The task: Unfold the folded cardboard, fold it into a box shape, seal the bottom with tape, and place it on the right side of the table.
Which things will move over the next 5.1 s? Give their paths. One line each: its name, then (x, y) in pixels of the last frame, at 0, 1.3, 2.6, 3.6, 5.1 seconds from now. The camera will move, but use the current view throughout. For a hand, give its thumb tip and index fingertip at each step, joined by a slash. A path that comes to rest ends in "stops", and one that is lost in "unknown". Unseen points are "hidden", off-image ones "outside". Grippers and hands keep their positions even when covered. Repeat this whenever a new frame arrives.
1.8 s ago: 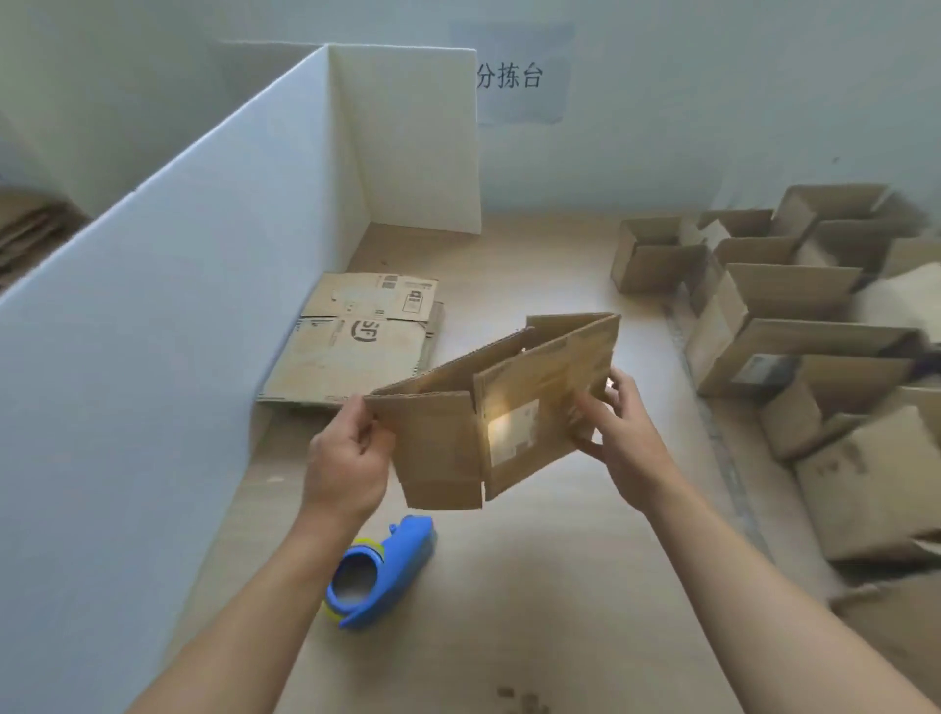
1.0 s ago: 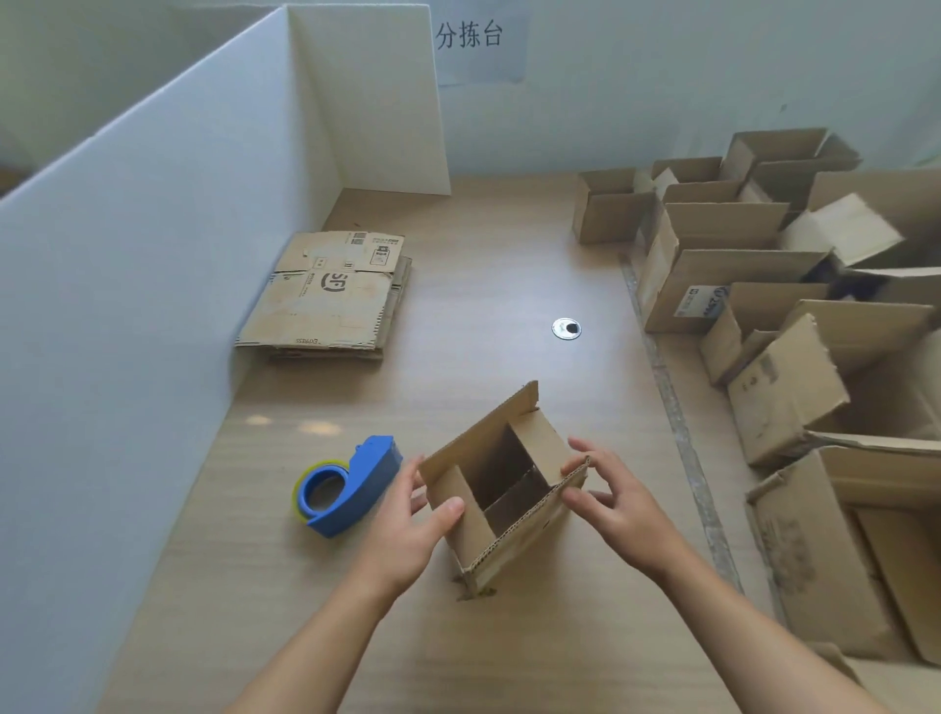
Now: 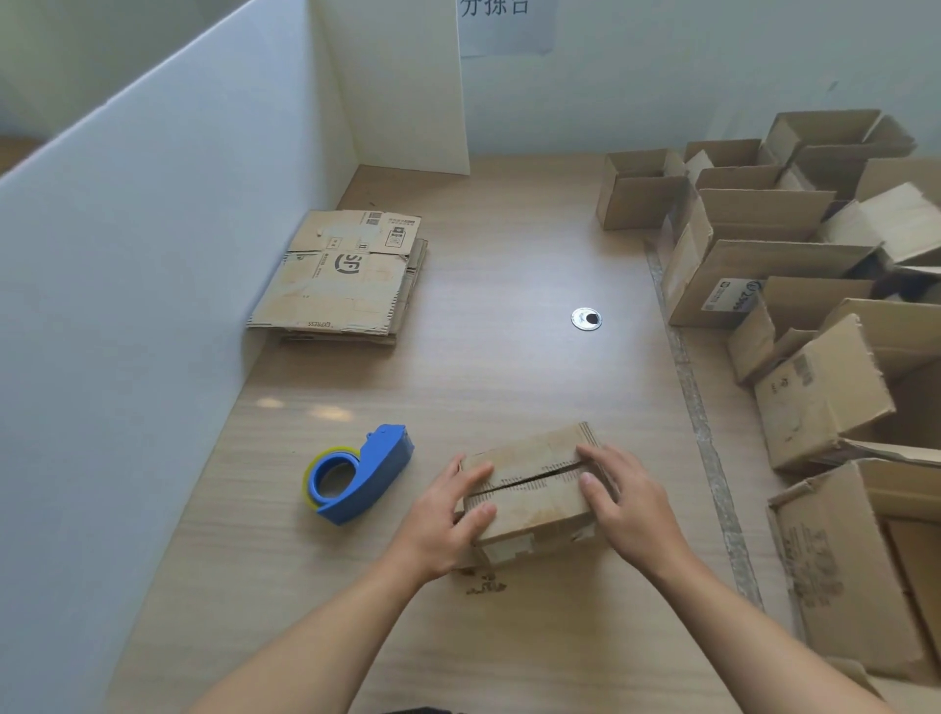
small brown cardboard box: (532, 496) (485, 494) (502, 508) (525, 503) (515, 508)
blue tape dispenser: (357, 474) (361, 466) (455, 485) (466, 483) (468, 480)
left hand: (498, 503)/(499, 462) (373, 483)/(361, 431) (451, 514)/(484, 469) (466, 504)/(501, 459) (465, 505)/(500, 459)
right hand: (585, 476)/(576, 450) (490, 490)/(496, 482) (508, 470)/(508, 484) (590, 473)/(610, 478) (532, 550)/(526, 442)

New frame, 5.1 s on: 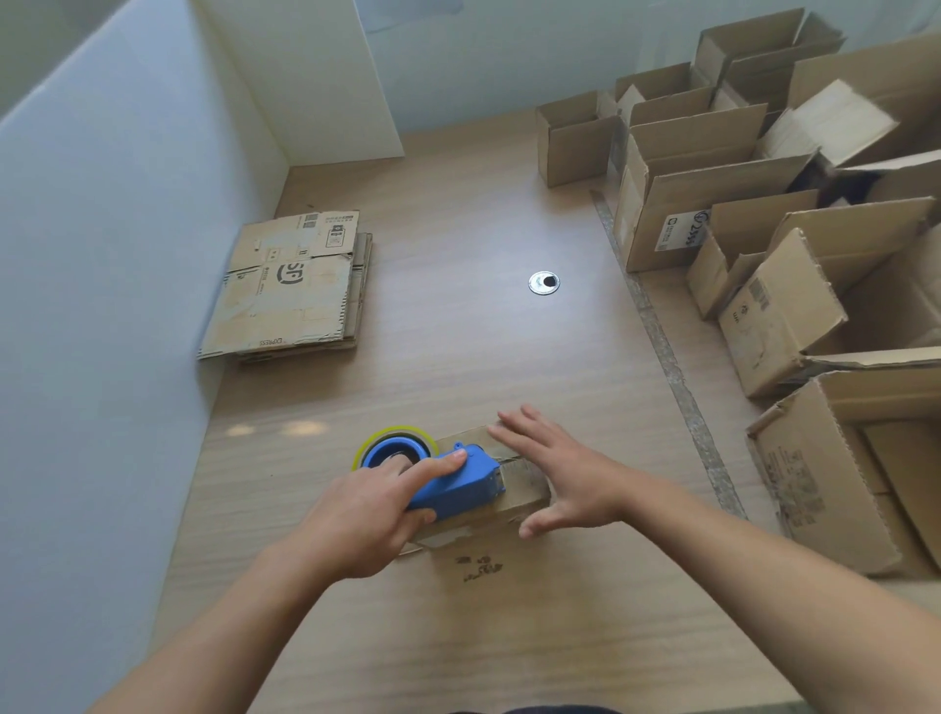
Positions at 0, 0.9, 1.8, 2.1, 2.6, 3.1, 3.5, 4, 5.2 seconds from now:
small brown cardboard box: (485, 492) (460, 476) (443, 479) (438, 481) (448, 481) (446, 491) (449, 483) (454, 488) (452, 457)
blue tape dispenser: (429, 474) (333, 497) (300, 541) (365, 529) (386, 523) (319, 503) (316, 512) stops
left hand: (436, 498)/(456, 447) (321, 478)/(370, 441) (264, 522)/(313, 501) (339, 511)/(372, 487) (363, 495)/(363, 480) (325, 501)/(302, 467) (441, 479)/(375, 448) (391, 489)/(384, 451) (401, 465)/(384, 437)
right hand: (513, 528)/(490, 422) (498, 501)/(468, 449) (503, 504)/(456, 458) (481, 493)/(454, 463) (467, 458)/(492, 396) (462, 474)/(511, 416) (471, 469)/(502, 421) (507, 454)/(507, 424) (527, 426)/(521, 400)

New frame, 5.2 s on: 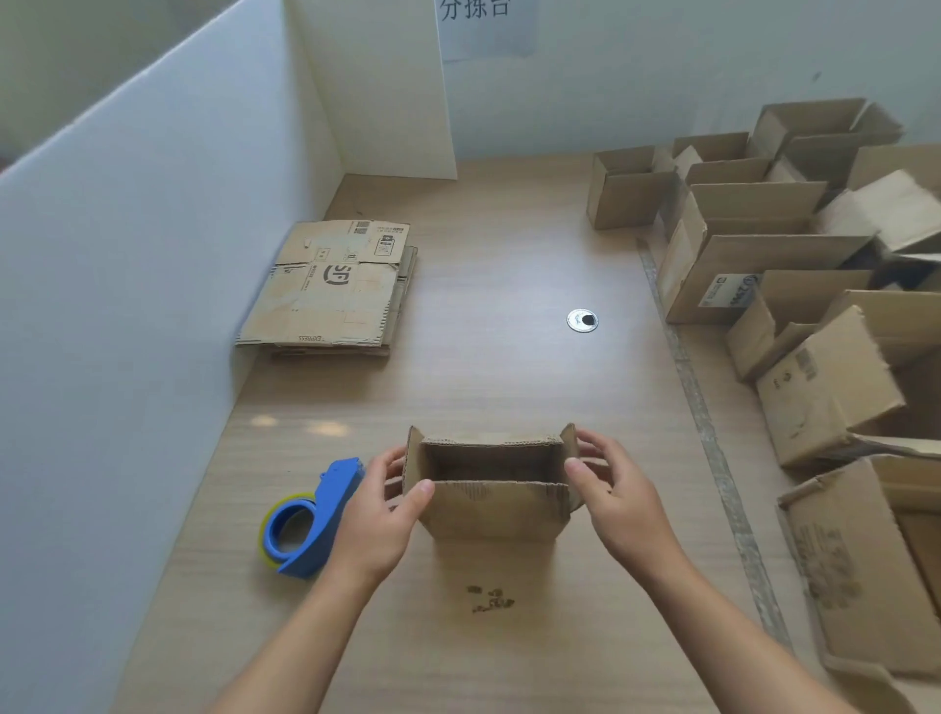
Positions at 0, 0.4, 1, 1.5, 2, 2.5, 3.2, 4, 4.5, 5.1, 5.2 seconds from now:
small brown cardboard box: (493, 483) (489, 485) (496, 485) (483, 468) (526, 391) (597, 282) (614, 224) (641, 210) stops
left hand: (435, 483)/(418, 451) (453, 509)/(460, 489) (435, 522)/(433, 476) (450, 528)/(437, 501) (465, 426)/(460, 393) (523, 285)/(504, 246) (544, 222)/(545, 193) (611, 222)/(604, 176) (418, 255)/(412, 244) (321, 349)/(330, 319) (309, 306)/(322, 292)
right hand: (568, 463)/(565, 435) (533, 459)/(518, 450) (589, 449)/(575, 421) (521, 523)/(537, 465) (528, 434)/(586, 377) (601, 304)/(647, 273) (633, 234)/(664, 213) (611, 246)/(624, 240) (456, 258)/(463, 261) (366, 292)/(375, 288) (386, 286)/(399, 277)

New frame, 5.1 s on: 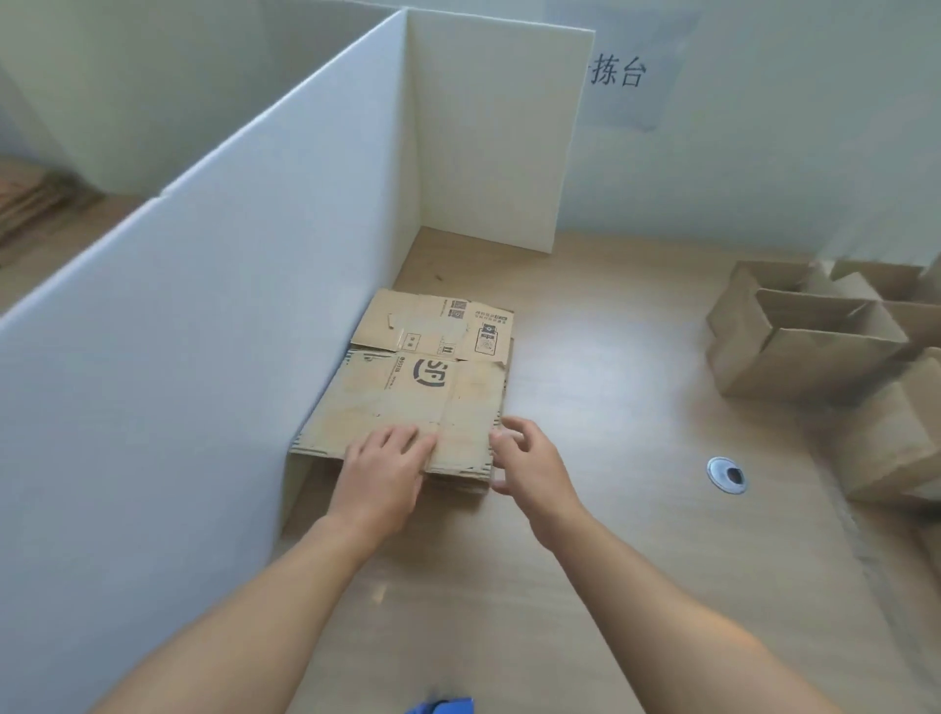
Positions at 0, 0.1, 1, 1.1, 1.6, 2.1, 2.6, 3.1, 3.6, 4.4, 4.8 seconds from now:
blue tape dispenser: (444, 708) (444, 708) (444, 708) (444, 708) (444, 708) (444, 708) (444, 708) (444, 708) (444, 708) outside outside
cardboard box with SF logo: (412, 383) (413, 376) (753, 660) (795, 713) outside outside outside outside outside outside outside
left hand: (411, 486)/(426, 445) (419, 447)/(434, 424) (669, 665)/(685, 610) outside/(704, 650) outside outside outside/(731, 691) outside outside outside outside/(434, 701)
right hand: (493, 431)/(496, 418) (526, 432)/(533, 411) outside outside outside outside outside outside outside outside outside

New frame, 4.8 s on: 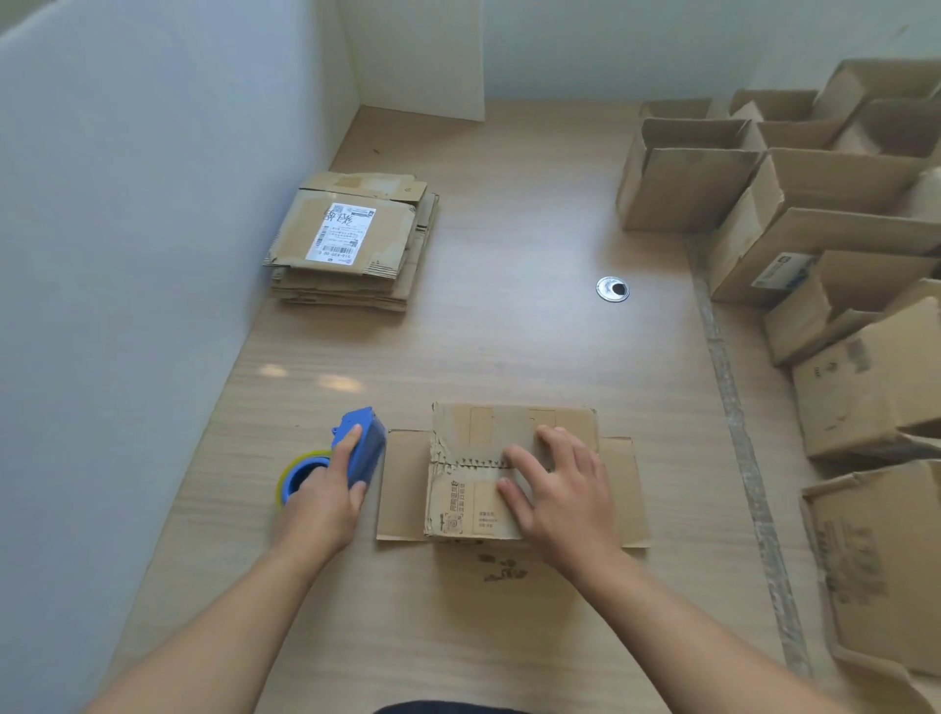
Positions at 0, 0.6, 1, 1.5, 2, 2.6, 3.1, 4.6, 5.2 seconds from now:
blue tape dispenser: (335, 459) (463, 447) (490, 458) (513, 465) (530, 475) (532, 478) (527, 476) (342, 437) (282, 437)
cardboard box with SF logo: (512, 471) (524, 478) (529, 481) (529, 481) (529, 481) (529, 481) (529, 481) (503, 480) (498, 478)
left hand: (358, 477)/(347, 423) (455, 494)/(498, 442) (476, 496)/(523, 461) (498, 503)/(544, 456) (511, 515)/(558, 477) (513, 517)/(562, 478) (512, 512)/(561, 472) (346, 432)/(398, 405) (293, 434)/(342, 419)
right hand: (507, 479)/(514, 463) (542, 454)/(541, 409) (548, 459)/(546, 461) (564, 449)/(563, 458) (667, 477)/(665, 491) (625, 480)/(632, 495) (603, 474)/(621, 489) (581, 460)/(588, 482) (585, 463)/(588, 486)

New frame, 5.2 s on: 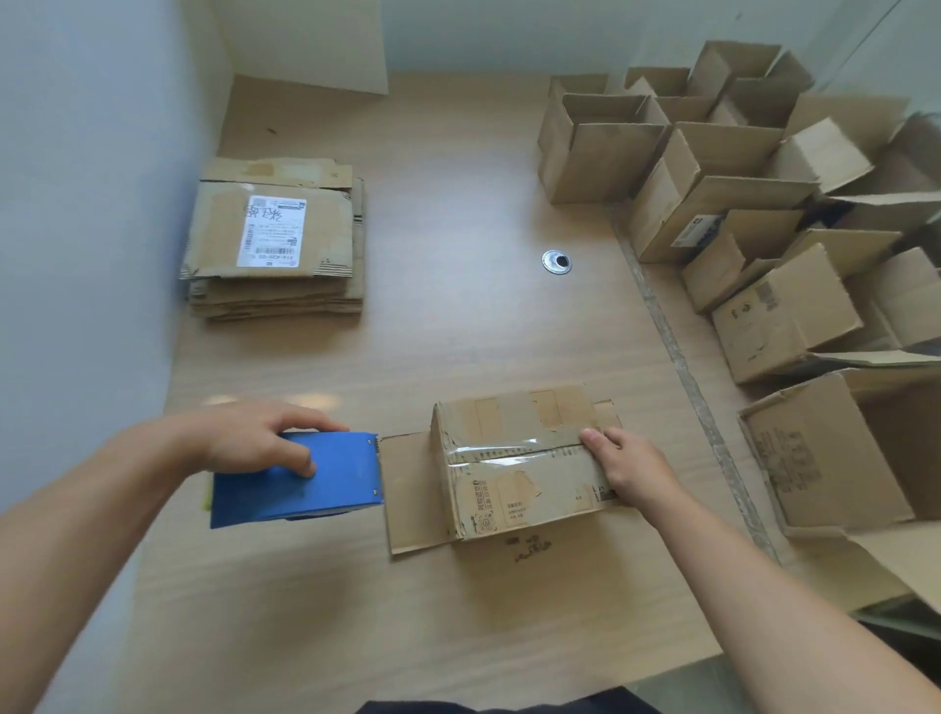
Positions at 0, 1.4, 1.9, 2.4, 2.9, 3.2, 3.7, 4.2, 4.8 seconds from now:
blue tape dispenser: (296, 477) (402, 493) (276, 464) (281, 470) stops
left hand: (310, 471)/(353, 441) (421, 465)/(423, 432) (324, 482)/(299, 422) (494, 458)/(420, 428) (456, 443)/(439, 447) (498, 433)/(442, 436) (458, 431)/(444, 453) (454, 450)/(446, 425) (451, 452)/(431, 417)
right hand: (585, 429)/(586, 449) (453, 518)/(451, 458) (520, 439)/(599, 390) (527, 437)/(588, 389) (560, 434)/(588, 391) (519, 436)/(595, 396) (565, 438)/(585, 399) (575, 443)/(559, 442) (573, 429)/(569, 420)

